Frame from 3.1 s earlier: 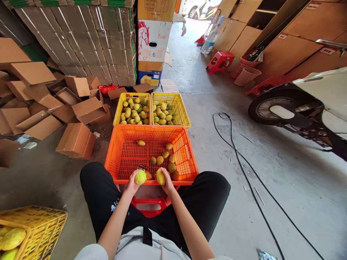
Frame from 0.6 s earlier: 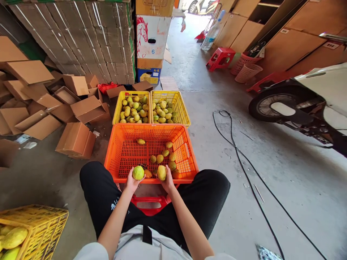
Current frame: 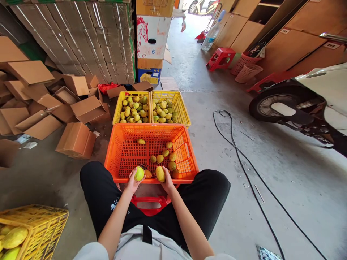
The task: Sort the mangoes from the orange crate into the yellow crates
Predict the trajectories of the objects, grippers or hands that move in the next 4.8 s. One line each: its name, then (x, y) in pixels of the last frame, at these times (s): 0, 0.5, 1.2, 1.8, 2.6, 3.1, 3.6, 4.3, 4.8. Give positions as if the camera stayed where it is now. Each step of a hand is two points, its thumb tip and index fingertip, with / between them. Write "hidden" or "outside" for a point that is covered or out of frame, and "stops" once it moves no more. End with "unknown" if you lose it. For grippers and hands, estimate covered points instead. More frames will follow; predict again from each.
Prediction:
yellow-green mango: (139, 173) (139, 172) (137, 172) (139, 173) (134, 124) (137, 104) stops
golden yellow mango: (160, 174) (159, 174) (159, 174) (169, 105) (165, 104) stops
left hand: (137, 167)/(137, 167) (135, 167)/(139, 167) (134, 167)/(140, 168) (137, 167)/(139, 167) (131, 117)/(134, 115) (142, 143)/(144, 142) (152, 180)/(150, 183) stops
right hand: (162, 166)/(159, 168) (161, 166)/(156, 170) (161, 166)/(158, 169) (174, 118)/(169, 115) (151, 173)/(152, 174) (152, 171)/(152, 174) (153, 173)/(154, 174) (169, 158)/(166, 151) (165, 158)/(164, 153)

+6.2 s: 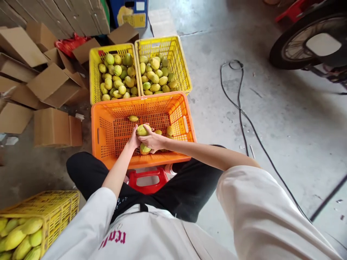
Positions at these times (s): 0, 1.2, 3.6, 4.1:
pale yellow mango: (143, 131) (128, 168) (130, 135) (129, 134)
green mango: (145, 148) (152, 164) (155, 134) (153, 134)
left hand: (136, 123)/(147, 123) (131, 163)/(127, 159) (134, 127)/(133, 126) (130, 123)/(132, 126)
right hand: (149, 148)/(142, 145) (150, 157)/(152, 153) (154, 119)/(152, 123) (151, 119)/(153, 120)

